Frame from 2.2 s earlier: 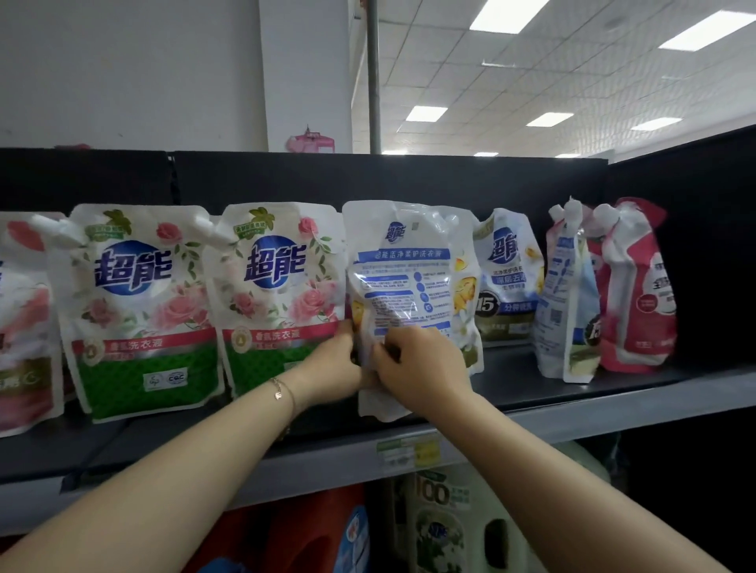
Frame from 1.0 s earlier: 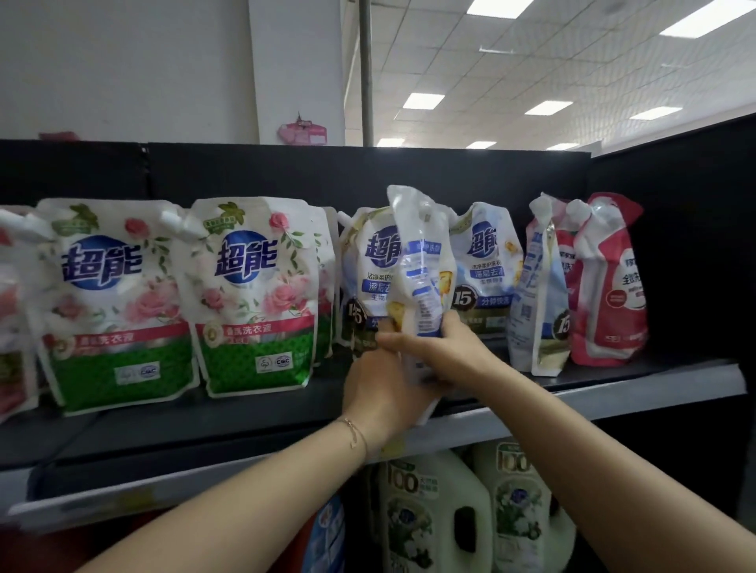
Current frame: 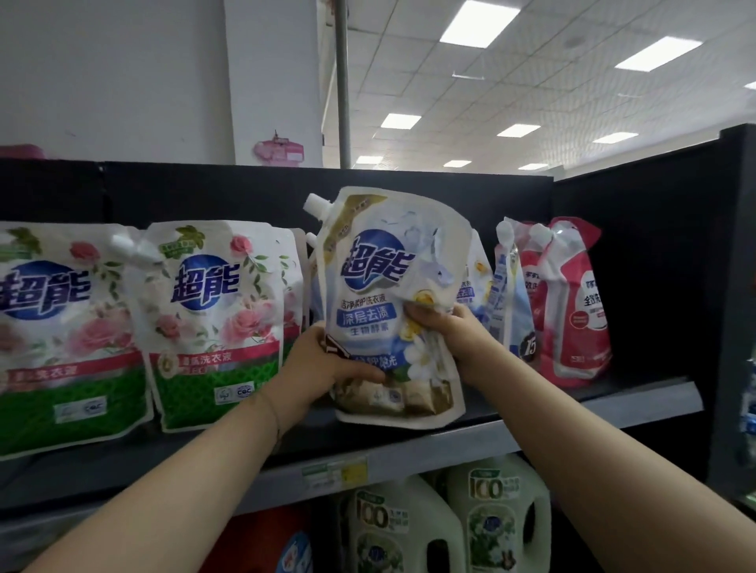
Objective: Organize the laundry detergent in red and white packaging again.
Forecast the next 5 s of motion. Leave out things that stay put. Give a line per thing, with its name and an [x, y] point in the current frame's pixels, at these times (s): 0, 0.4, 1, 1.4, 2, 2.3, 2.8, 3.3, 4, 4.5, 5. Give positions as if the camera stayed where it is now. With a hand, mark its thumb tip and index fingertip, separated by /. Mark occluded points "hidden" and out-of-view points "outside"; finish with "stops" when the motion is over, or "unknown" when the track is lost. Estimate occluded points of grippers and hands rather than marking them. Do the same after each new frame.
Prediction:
white and blue detergent pouch: [390, 307] [376, 325] [373, 322] stops
white and blue detergent pouch: [513, 295] [513, 295] [513, 295] [513, 295] [510, 310] [513, 306] [487, 304] [465, 297] [443, 300] stops
red and white detergent pouch: [574, 304] [574, 304] [574, 304] [574, 304] [574, 304] [574, 304] [574, 304] [574, 304] [594, 295] [583, 291] [616, 292]
left hand: [380, 381]/[365, 340] [388, 388]/[322, 324] [398, 394]/[297, 297] [394, 407]/[346, 298] [496, 378]/[488, 344] [546, 352]/[489, 305] [495, 337]/[466, 302] [478, 336]/[465, 294] [577, 276]/[540, 275] [554, 287]/[520, 290] [515, 348]/[498, 340]
right hand: [407, 310]/[401, 301] [401, 325]/[415, 328] [427, 260]/[429, 278] [376, 392]/[388, 313] [501, 371]/[512, 368] [535, 334]/[555, 352] [508, 357]/[501, 347] [508, 366]/[500, 359] [570, 354]/[584, 361] [546, 352]/[530, 340] [517, 353]/[531, 350]

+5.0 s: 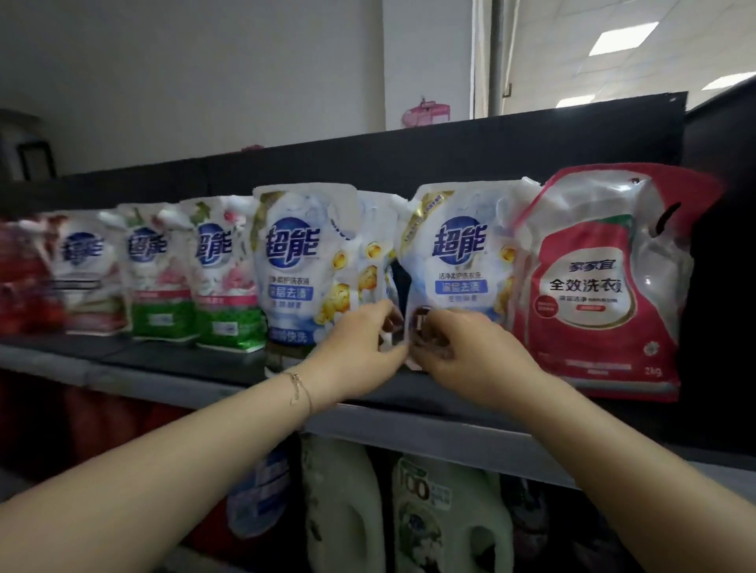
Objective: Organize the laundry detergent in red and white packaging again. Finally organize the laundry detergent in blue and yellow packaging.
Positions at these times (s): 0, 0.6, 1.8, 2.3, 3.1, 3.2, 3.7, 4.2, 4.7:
left hand: [417, 337]/[407, 325] [77, 371]/[71, 341] outside outside outside outside outside outside outside
right hand: [407, 342]/[430, 343] [159, 345]/[172, 318] outside outside outside outside outside outside outside

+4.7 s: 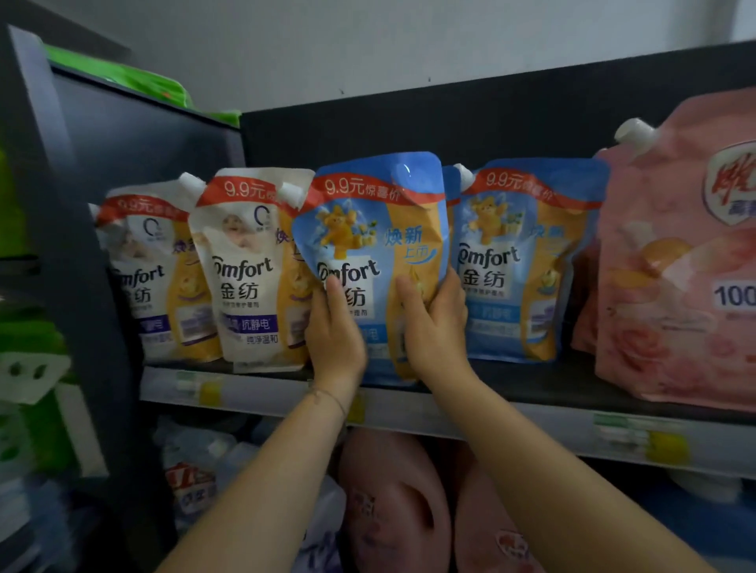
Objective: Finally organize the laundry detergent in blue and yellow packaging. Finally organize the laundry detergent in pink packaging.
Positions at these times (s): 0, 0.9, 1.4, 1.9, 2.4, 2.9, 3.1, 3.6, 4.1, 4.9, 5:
pink detergent pouch: [683, 254] [683, 254] [683, 254] [683, 254] [683, 254] [683, 254] [729, 247] [695, 253] [705, 248] stops
left hand: [328, 275]/[344, 269] [330, 275]/[341, 285] [405, 316]/[400, 306] [484, 347]/[458, 279] [489, 334]/[465, 278] [612, 374]/[601, 302] [696, 386]/[717, 265] [677, 377]/[674, 227] [700, 385]/[686, 237] outside outside
right hand: [401, 273]/[432, 260] [394, 275]/[420, 277] [476, 304]/[512, 271] [498, 342]/[549, 256] [500, 332]/[544, 255] [645, 350]/[682, 288] [663, 344]/outside [697, 393]/[730, 258] [699, 380]/[736, 258] outside outside

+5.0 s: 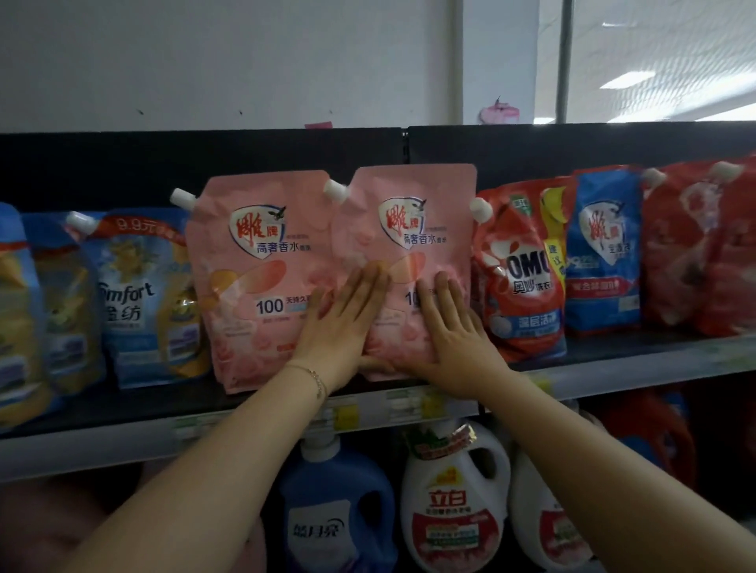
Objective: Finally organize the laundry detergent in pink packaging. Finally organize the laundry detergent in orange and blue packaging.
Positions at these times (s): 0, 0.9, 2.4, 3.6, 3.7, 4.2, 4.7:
left hand: [397, 363]/[379, 267] [504, 328]/[486, 318] [531, 323]/[504, 295] [609, 311]/[589, 298] [607, 313]/[587, 299] [612, 300]/[583, 260] [613, 314]/[597, 270]
right hand: [395, 359]/[426, 277] [532, 336]/[535, 338] [550, 296]/[556, 283] [625, 298]/[633, 280] [625, 298]/[634, 281] [621, 300]/[624, 269] [619, 307]/[612, 276]

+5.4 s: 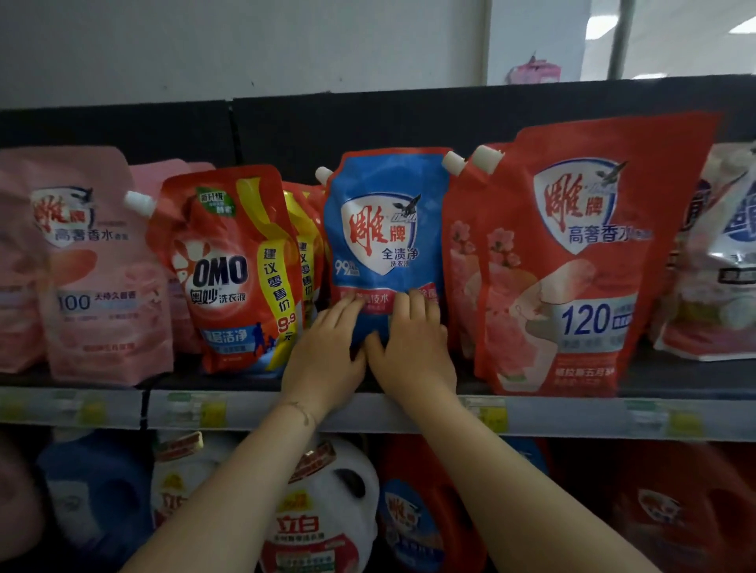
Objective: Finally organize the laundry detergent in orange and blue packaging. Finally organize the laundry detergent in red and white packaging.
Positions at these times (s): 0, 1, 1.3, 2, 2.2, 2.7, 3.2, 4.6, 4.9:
large orange-red detergent pouch: [579, 254] [559, 260] [538, 260] [546, 261] stops
left hand: [365, 336]/[361, 292] [556, 352]/[488, 261] [524, 348]/[476, 274] [578, 350]/[579, 327] [624, 357]/[623, 336] [753, 340]/[736, 305] [745, 337]/outside outside outside
right hand: [373, 326]/[396, 290] [565, 356]/[643, 272] [534, 349]/[623, 263] [623, 347]/[636, 341] [649, 354]/[651, 349] outside outside outside outside

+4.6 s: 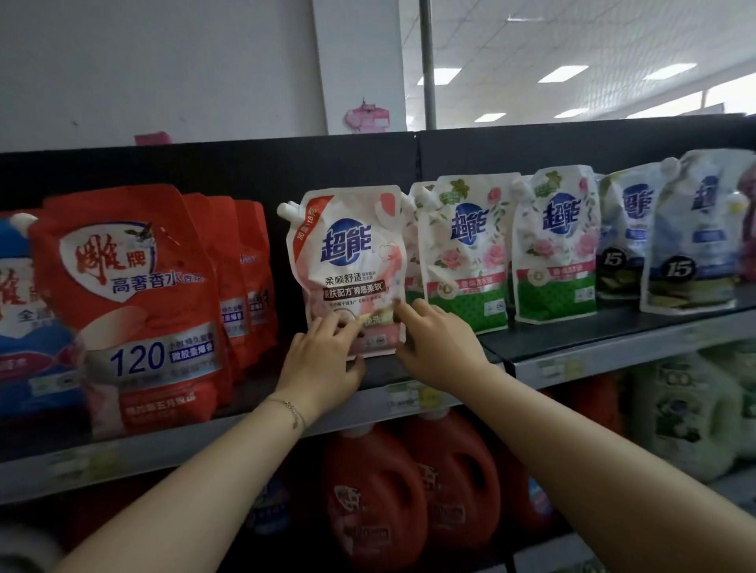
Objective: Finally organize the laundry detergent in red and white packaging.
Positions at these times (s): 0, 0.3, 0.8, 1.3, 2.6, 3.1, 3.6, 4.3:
white and blue detergent pouch: [697, 234] [697, 234] [697, 234] [697, 234] [697, 234] [697, 234] [697, 234] [669, 235]
white and green floral pouch: [465, 254] [465, 254] [467, 256] [457, 257] [450, 258] stops
left hand: [363, 354]/[362, 327] [397, 338]/[393, 316] [461, 325]/[467, 253] [446, 329]/[455, 250] [558, 297]/[548, 269] [543, 306]/[531, 265] [568, 294]/[554, 273] [679, 275]/[627, 259]
right hand: [399, 342]/[398, 319] [431, 326]/[434, 304] [493, 313]/[494, 248] [486, 304]/[480, 245] [594, 288]/[572, 247] [577, 282]/[560, 245] [592, 294]/[574, 267] [705, 250]/[711, 260]

